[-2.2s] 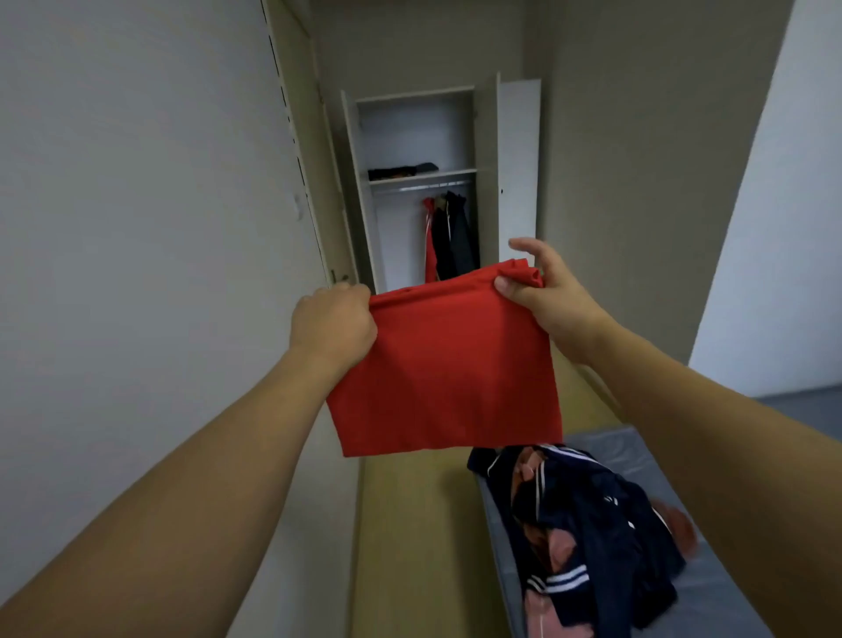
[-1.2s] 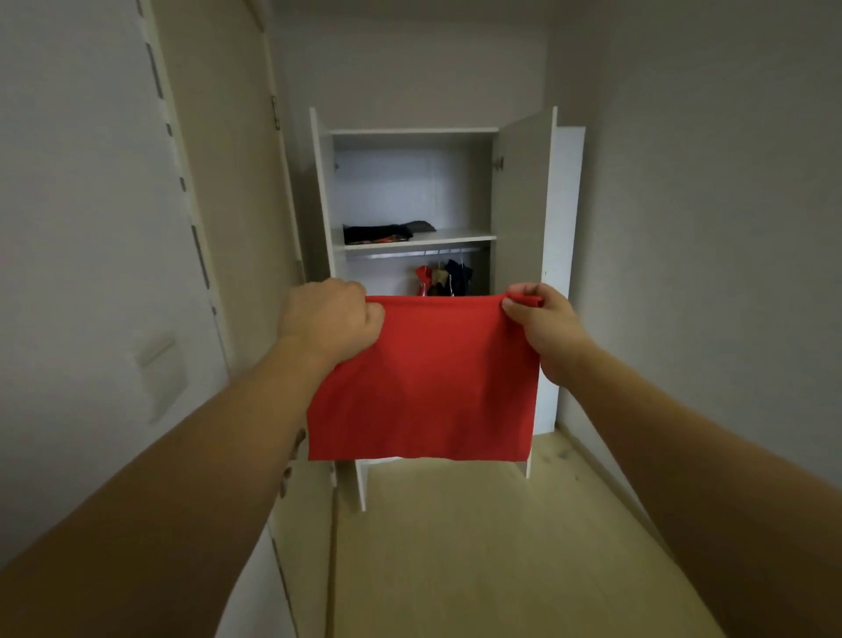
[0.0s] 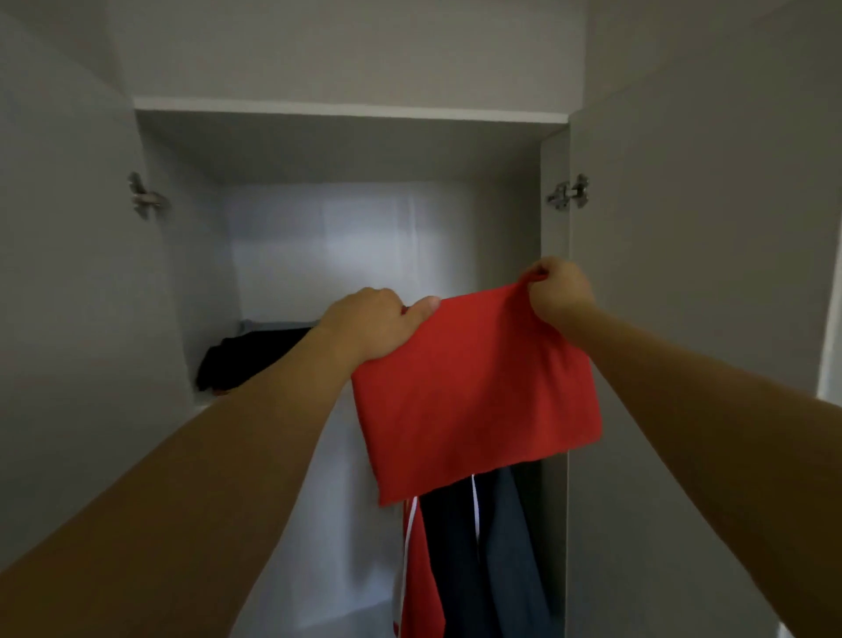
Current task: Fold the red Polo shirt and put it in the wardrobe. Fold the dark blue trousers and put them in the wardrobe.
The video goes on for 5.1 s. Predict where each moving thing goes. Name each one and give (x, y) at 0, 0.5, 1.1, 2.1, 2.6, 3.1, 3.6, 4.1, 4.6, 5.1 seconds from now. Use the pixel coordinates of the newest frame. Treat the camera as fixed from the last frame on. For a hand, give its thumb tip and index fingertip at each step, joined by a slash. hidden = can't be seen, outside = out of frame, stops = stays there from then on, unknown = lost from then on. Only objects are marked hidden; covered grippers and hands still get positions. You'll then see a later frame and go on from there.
folded red polo shirt: (474, 388) (446, 337) (421, 343) stops
left hand: (434, 300)/(394, 343) (406, 332)/(399, 339) (424, 345)/(408, 336) (421, 336)/(410, 342) (520, 385)/(515, 366) outside unknown
right hand: (539, 288)/(519, 281) (416, 279)/(408, 267) (417, 329)/(422, 318) (433, 339)/(438, 333) (585, 414)/(592, 388) unknown

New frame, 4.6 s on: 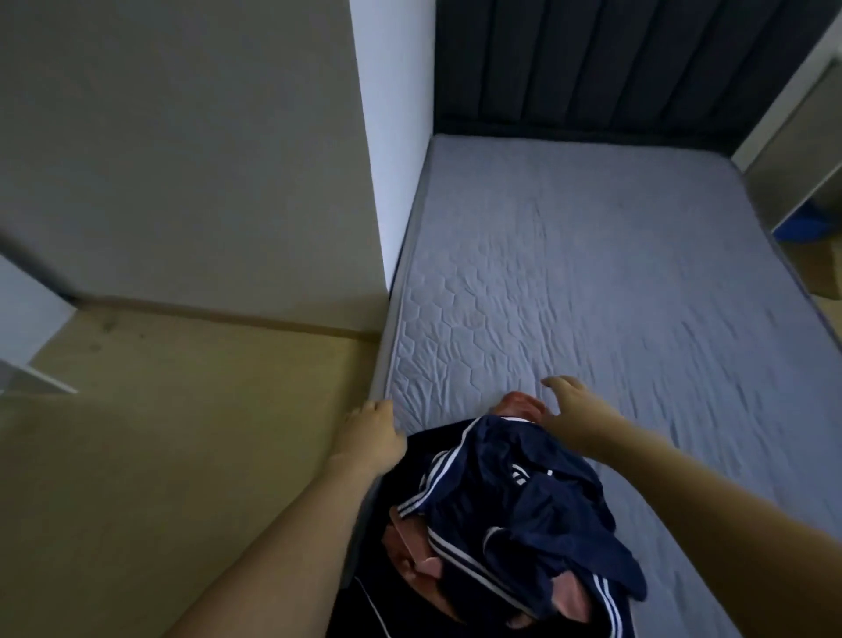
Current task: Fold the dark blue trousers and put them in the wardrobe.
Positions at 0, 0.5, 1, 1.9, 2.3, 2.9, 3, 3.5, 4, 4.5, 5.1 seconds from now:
dark blue trousers with white stripes: (526, 513) (517, 506) (497, 486) outside hidden hidden hidden hidden hidden hidden outside
left hand: (395, 426)/(388, 414) (418, 513)/(403, 489) (404, 447)/(394, 444) outside unknown
right hand: (538, 412)/(543, 381) (461, 482)/(440, 451) (440, 431)/(452, 431) unknown

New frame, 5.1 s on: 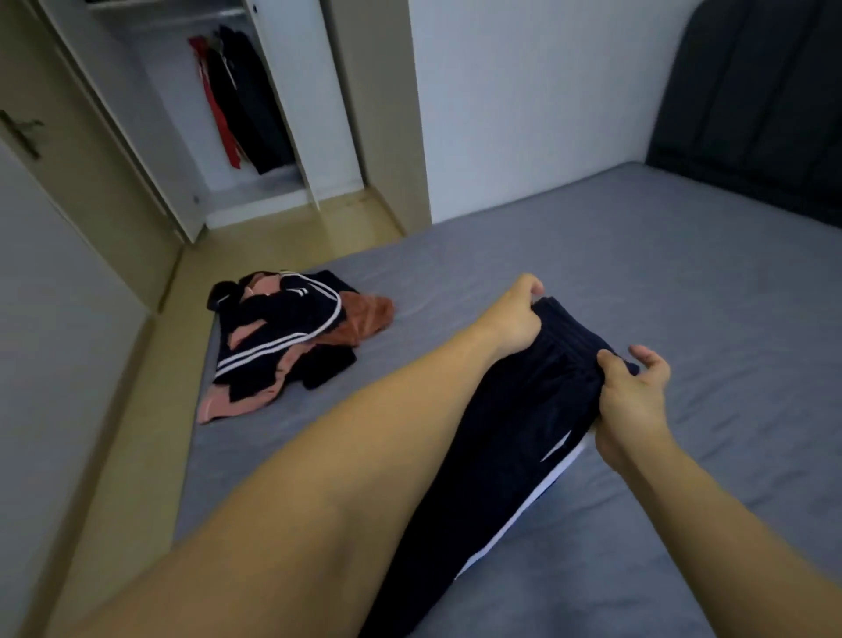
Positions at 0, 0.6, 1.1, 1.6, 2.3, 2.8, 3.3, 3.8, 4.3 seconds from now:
dark blue trousers with white stripes: (493, 467) (455, 531) (491, 527) (553, 545) (593, 528) (523, 543) (503, 554) (467, 568) (458, 574)
left hand: (517, 319)/(535, 299) (556, 580)/(551, 523) (602, 601)/(596, 566) (539, 442)/(530, 447) (648, 443)/(631, 437) (502, 481)/(493, 474) (494, 463)/(489, 470) (422, 503)/(413, 514) (427, 503)/(414, 511)
right hand: (600, 351)/(626, 340) (642, 472)/(621, 470) (675, 501)/(689, 499) (706, 497)/(708, 506) (725, 493)/(759, 491) (560, 496)/(556, 464) (516, 465)/(510, 460) (502, 504)/(494, 479) (548, 600)/(537, 578)

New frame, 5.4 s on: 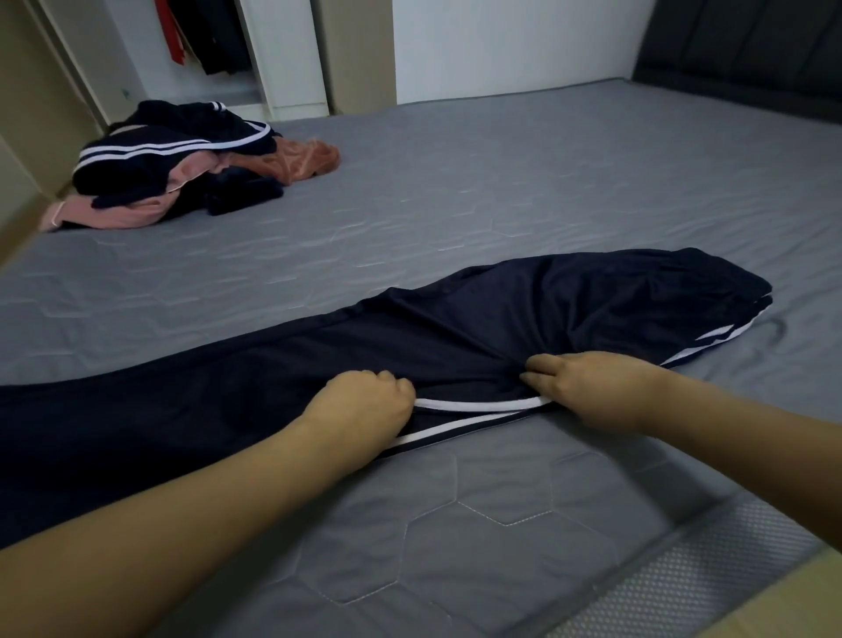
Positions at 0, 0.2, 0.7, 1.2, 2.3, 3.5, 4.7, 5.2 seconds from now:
dark blue trousers with white stripes: (355, 355) (348, 360) (398, 352) (342, 349) (231, 395) (247, 410) (561, 323) (611, 330)
left hand: (381, 392)/(391, 391) (369, 427)/(376, 431) (148, 397)/(141, 370) (18, 377)/(3, 388) outside outside (592, 205)/(578, 231) (667, 244)/(649, 273)
right hand: (563, 384)/(514, 368) (564, 396)/(529, 381) (287, 336)/(306, 326) (214, 340)/(229, 329) (46, 420)/(34, 429) outside (675, 268)/(695, 308) (753, 295)/(748, 314)

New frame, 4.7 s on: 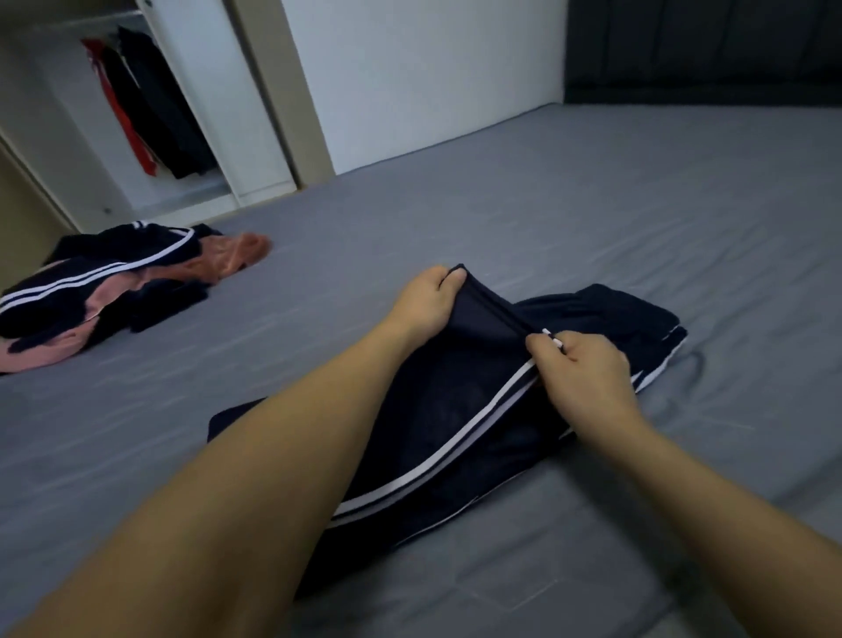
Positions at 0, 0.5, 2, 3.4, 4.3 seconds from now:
dark blue trousers with white stripes: (441, 408) (528, 389) (480, 400) (338, 476) (312, 477)
left hand: (460, 269)/(456, 296) (575, 281)/(567, 313) (327, 390)/(321, 404) (350, 356)/(350, 359) (226, 435)/(233, 434)
right hand: (537, 333)/(564, 376) (665, 328)/(666, 350) (363, 532)/(377, 448) (424, 432)/(422, 437) (406, 407)/(402, 433)

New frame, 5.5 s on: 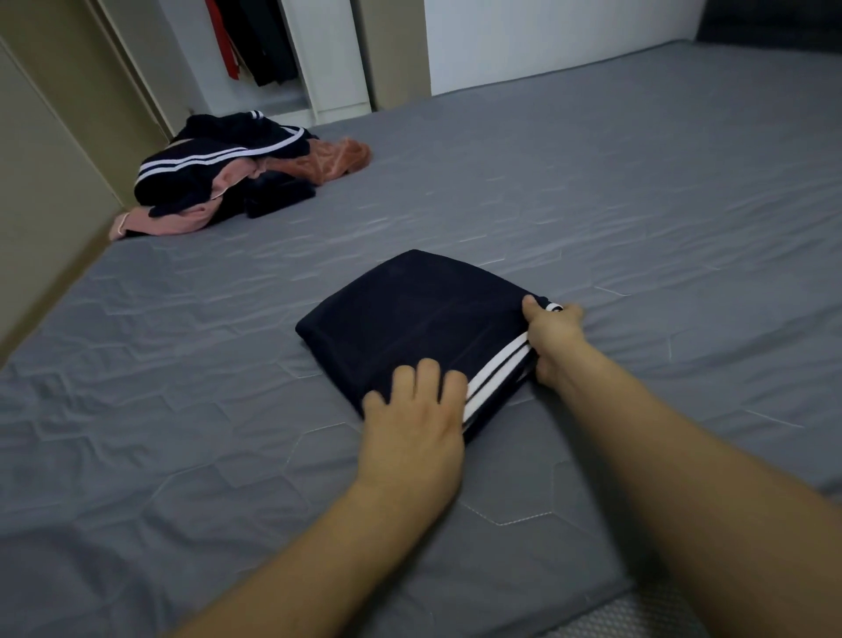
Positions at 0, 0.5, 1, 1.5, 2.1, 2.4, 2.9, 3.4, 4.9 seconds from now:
dark blue trousers with white stripes: (421, 329) (432, 351) (72, 66) hidden hidden hidden outside outside outside
left hand: (431, 425)/(444, 397) (392, 307)/(373, 319) (6, 70)/(85, 138) unknown
right hand: (524, 295)/(546, 307) (471, 325)/(474, 331) outside unknown

